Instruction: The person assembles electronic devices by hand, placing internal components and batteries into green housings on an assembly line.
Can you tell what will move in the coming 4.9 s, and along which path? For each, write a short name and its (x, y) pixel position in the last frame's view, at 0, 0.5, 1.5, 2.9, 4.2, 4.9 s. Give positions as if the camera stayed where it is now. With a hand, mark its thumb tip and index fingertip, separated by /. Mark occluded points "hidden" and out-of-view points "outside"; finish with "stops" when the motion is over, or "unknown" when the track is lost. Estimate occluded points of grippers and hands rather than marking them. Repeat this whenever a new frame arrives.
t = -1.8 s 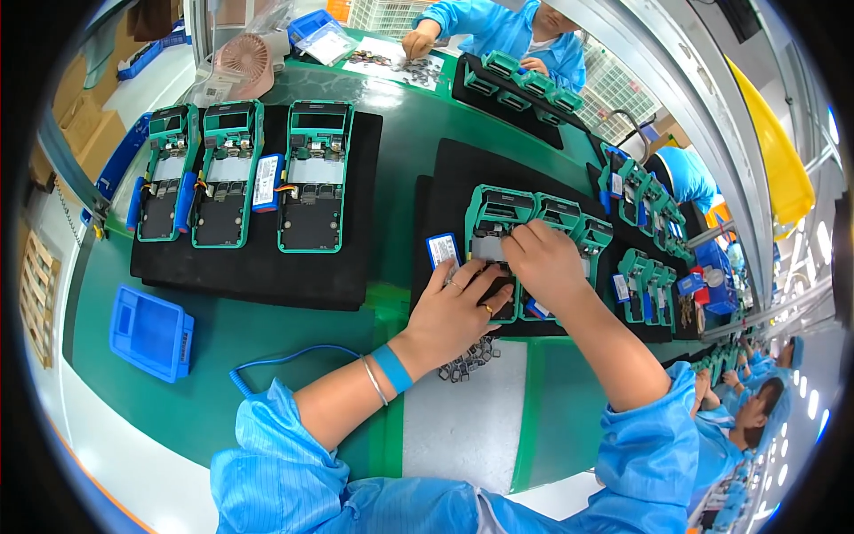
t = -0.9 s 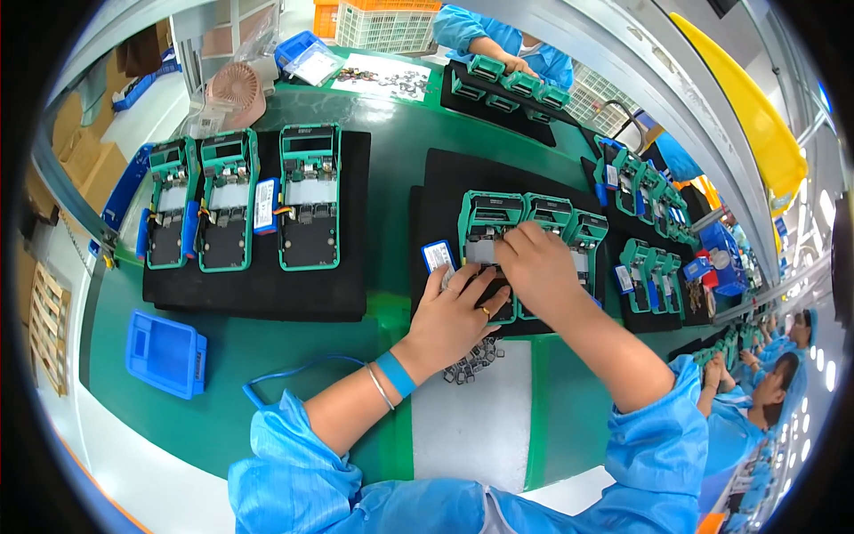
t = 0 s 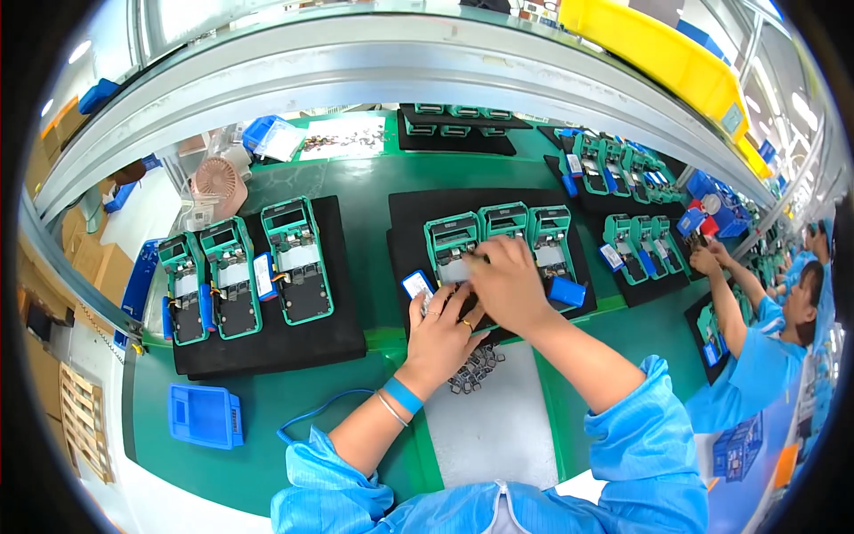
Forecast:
green device housing: (456, 267) (458, 270) (432, 244) stops
blue battery pack: (418, 286) (417, 288) (394, 263) stops
blue battery pack: hidden hidden (527, 291) hidden hidden (485, 262)
left hand: (482, 336)/(483, 306) (476, 335)/(482, 300) (518, 322)/(536, 285) (507, 304)/(516, 267) (512, 302)/(517, 265) (515, 305)/(523, 265)
right hand: (476, 280)/(476, 264) (490, 264)/(492, 263) (505, 368)/(499, 360) (526, 254)/(527, 250) (523, 237)/(522, 231) (493, 385)/(492, 377)

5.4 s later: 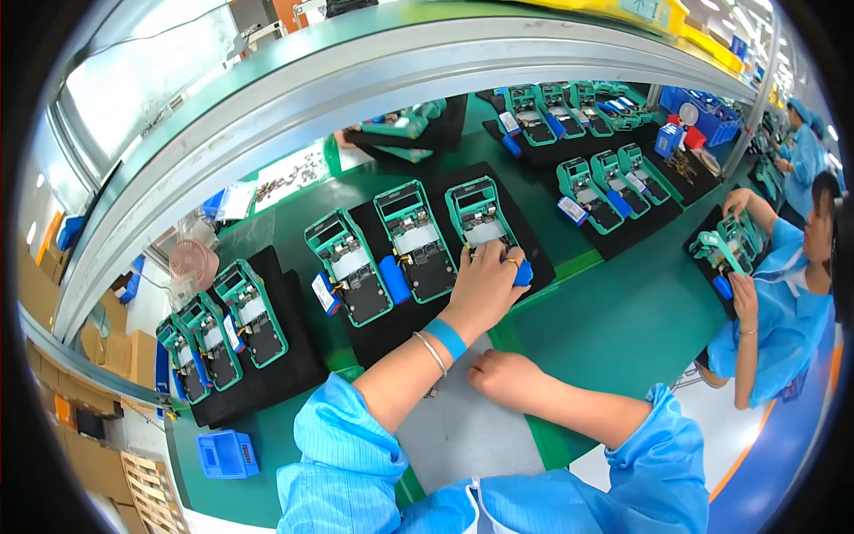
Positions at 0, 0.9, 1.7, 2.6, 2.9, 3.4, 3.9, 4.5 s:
black foam tray: (427, 260) (427, 260) (427, 260) (428, 260) (427, 262) (583, 346) (656, 349) (685, 305)
green device housing: (348, 267) (348, 267) (348, 267) (351, 264) (356, 263) (538, 344) (622, 349) (663, 305)
green device housing: (415, 240) (415, 240) (415, 240) (418, 240) (425, 244) (597, 329) (672, 333) (699, 296)
green device housing: (483, 230) (490, 226) (487, 225) (483, 208) (490, 212) (657, 303) (716, 311) (729, 278)
blue battery pack: (326, 294) (326, 294) (326, 294) (326, 291) (326, 291) (488, 365) (587, 372) (628, 332)
blue battery pack: (394, 279) (394, 279) (394, 279) (395, 278) (403, 282) (573, 367) (632, 346) (684, 323)
blue battery pack: (520, 272) hidden (466, 245) (455, 239) (454, 241) (598, 322) (661, 322) (690, 291)
left hand: (520, 283)/(516, 255) (515, 290)/(501, 246) (517, 288)/(504, 245) (319, 260)/(295, 260) (318, 276)/(332, 273) (473, 367)/(475, 345) (560, 371)/(570, 363) (465, 358)/(468, 342)
right hand: (485, 383)/(481, 376) (515, 235)/(517, 232) (513, 219)/(511, 215) (513, 212)/(516, 202) (525, 215)/(524, 214) (658, 300)/(652, 294) (600, 380)/(609, 353) (619, 364)/(633, 327)

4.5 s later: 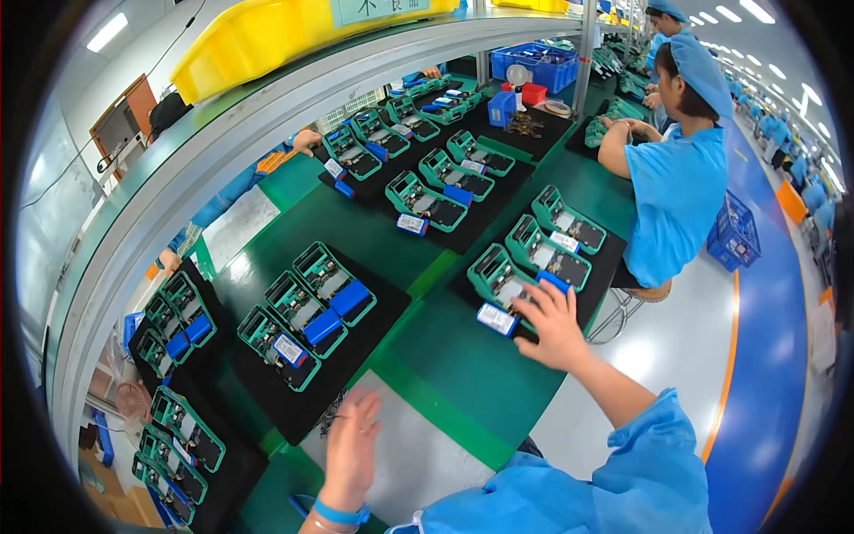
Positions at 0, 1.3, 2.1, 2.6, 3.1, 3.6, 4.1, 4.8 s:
black foam tray: (540, 267) (345, 338) (345, 338) (345, 338) hidden hidden hidden hidden
green device housing: (504, 283) (391, 320) (391, 320) (391, 320) hidden hidden hidden hidden
green device housing: (547, 254) (341, 334) (341, 334) (341, 334) hidden hidden hidden hidden
green device housing: (568, 220) (310, 336) (310, 336) (310, 336) hidden hidden hidden hidden
blue battery pack: (496, 319) (479, 288) (479, 288) hidden hidden hidden hidden hidden
blue battery pack: (552, 283) (508, 271) hidden hidden hidden hidden hidden hidden
green device housing: (278, 348) (278, 348) (286, 353) (288, 363) (287, 363) (286, 364) stops
blue battery pack: (290, 351) (285, 358) (273, 383) (278, 392) stops
left hand: (351, 408)/(360, 390) (302, 360)/(281, 345) (329, 381)/(311, 360) (333, 394)/(315, 373) unknown
right hand: (522, 344)/(516, 305) (376, 442)/(372, 435) (368, 418)/(364, 416) (303, 350)/(300, 351) (307, 347)/(300, 347) (302, 345)/(296, 344) (297, 347)/(288, 347) (308, 361)/(293, 351)

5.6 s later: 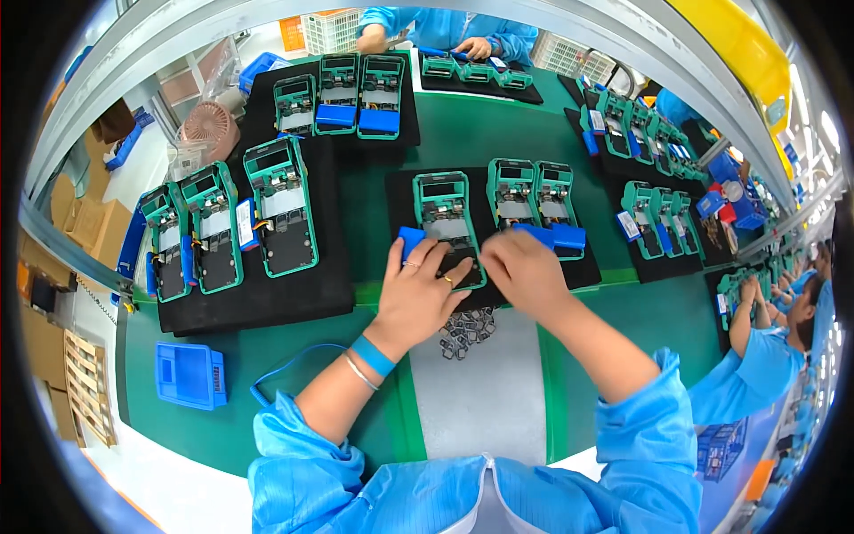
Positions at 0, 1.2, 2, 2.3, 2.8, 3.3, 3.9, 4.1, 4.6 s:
green device housing: (515, 207) (516, 208) (511, 226) (512, 227) (512, 225) stops
blue battery pack: (568, 236) (568, 236) (568, 236) (568, 236) (568, 236) (568, 236) (568, 236) (574, 241) (533, 187)
left hand: (464, 293)/(468, 263) (526, 263)/(523, 221) (523, 287)/(513, 245) (526, 287)/(515, 245) (528, 287)/(514, 247) (525, 286)/(514, 243) (551, 266)/(547, 232) (568, 257)/(566, 228) (554, 231)/(553, 205)
right hand: (488, 261)/(491, 257) (521, 352)/(519, 344) (528, 236)/(530, 234) (529, 239)/(529, 233) (531, 234)/(530, 229) (529, 236)/(531, 230) (495, 345)/(499, 334) (495, 339)/(499, 331) (525, 339)/(520, 332)

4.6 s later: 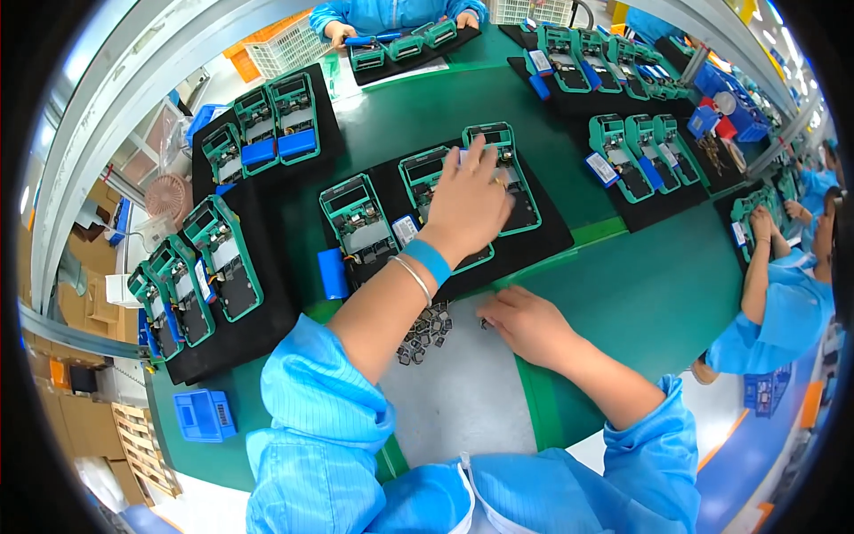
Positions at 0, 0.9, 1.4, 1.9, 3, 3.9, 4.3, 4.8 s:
black foam tray: (447, 227) (447, 227) (447, 227) (447, 227) (447, 227) (439, 226) (525, 293) (641, 345)
green device housing: (360, 235) (360, 235) (360, 235) (360, 235) (360, 235) (370, 238) (476, 301) (625, 360)
green device housing: (438, 203) (438, 203) (438, 203) (438, 203) (438, 203) (446, 214) (555, 296) (670, 343)
green device housing: (502, 178) (509, 182) (508, 185) (503, 182) (498, 179) (527, 188) (649, 292) (713, 330)
blue battery pack: (334, 274) (334, 274) (334, 274) (334, 274) (334, 274) (329, 265) (396, 306) (573, 374)
blue battery pack: (406, 231) (406, 231) (406, 231) (406, 231) (406, 231) (410, 241) (493, 304) (621, 347)
blue battery pack: (460, 159) (469, 188) (469, 188) (469, 188) (469, 188) (472, 198) (564, 270) (669, 318)
left hand: (503, 199)/(497, 170) (527, 239)/(512, 202) (530, 244)/(513, 204) (535, 246)/(515, 205) (536, 244)/(512, 205) (314, 231)/(329, 241) (373, 258)/(389, 268) (569, 353)/(555, 336)
right hand: (495, 324)/(489, 318) (517, 322)/(515, 315) (531, 317)/(520, 310) (528, 189)/(525, 185) (525, 177)/(519, 167) (553, 214)/(552, 211) (621, 301)/(616, 292) (691, 359)/(700, 344)

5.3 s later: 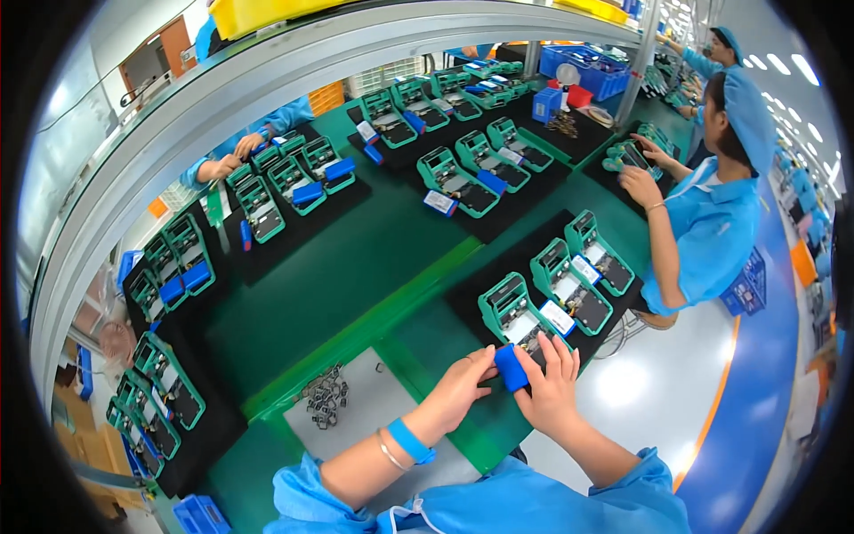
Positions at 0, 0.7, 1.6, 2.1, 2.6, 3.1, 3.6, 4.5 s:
black foam tray: (554, 296) (518, 244) (518, 244) (518, 244) (518, 244) (518, 244) hidden hidden
green device housing: (520, 320) (479, 276) (479, 276) (479, 276) (479, 276) hidden hidden hidden
green device housing: (570, 286) (523, 238) (523, 238) (523, 238) (523, 238) hidden hidden hidden
green device housing: (599, 252) (539, 207) (539, 207) (539, 207) (539, 207) hidden hidden hidden
blue battery pack: (556, 318) (572, 265) hidden hidden hidden hidden hidden hidden
blue battery pack: (586, 270) (583, 228) hidden hidden hidden hidden hidden hidden
black foam tray: (294, 200) (294, 200) (317, 261) (324, 313) stops
green device housing: (259, 208) (259, 208) (275, 262) (276, 317) (268, 318) (282, 312) (283, 309) (261, 328)
green device housing: (296, 184) (296, 184) (317, 235) (318, 281) stops
green device housing: (328, 164) (328, 164) (355, 208) (354, 247) stops
blue battery pack: (246, 235) (246, 235) (262, 292) (269, 351) (259, 350) (274, 337) (279, 335) hidden
blue battery pack: (307, 192) (307, 192) (336, 247) (340, 298) (333, 299) stops
blue battery pack: (339, 170) (339, 170) (374, 217) (377, 261) stops
left hand: (486, 344)/(498, 350) (245, 276)/(247, 280) (274, 330)/(254, 321) (291, 400)/(263, 386) (290, 384)/(274, 364) (322, 351)/(305, 333) (324, 347)/(306, 330) (303, 368)/(283, 340)
right hand: (521, 383)/(518, 350) (490, 360)/(485, 330) (398, 368)/(393, 361) (405, 404)/(405, 400) (363, 364)/(360, 362) (307, 298)/(304, 297) (311, 293)/(305, 293) (366, 398)/(361, 389)

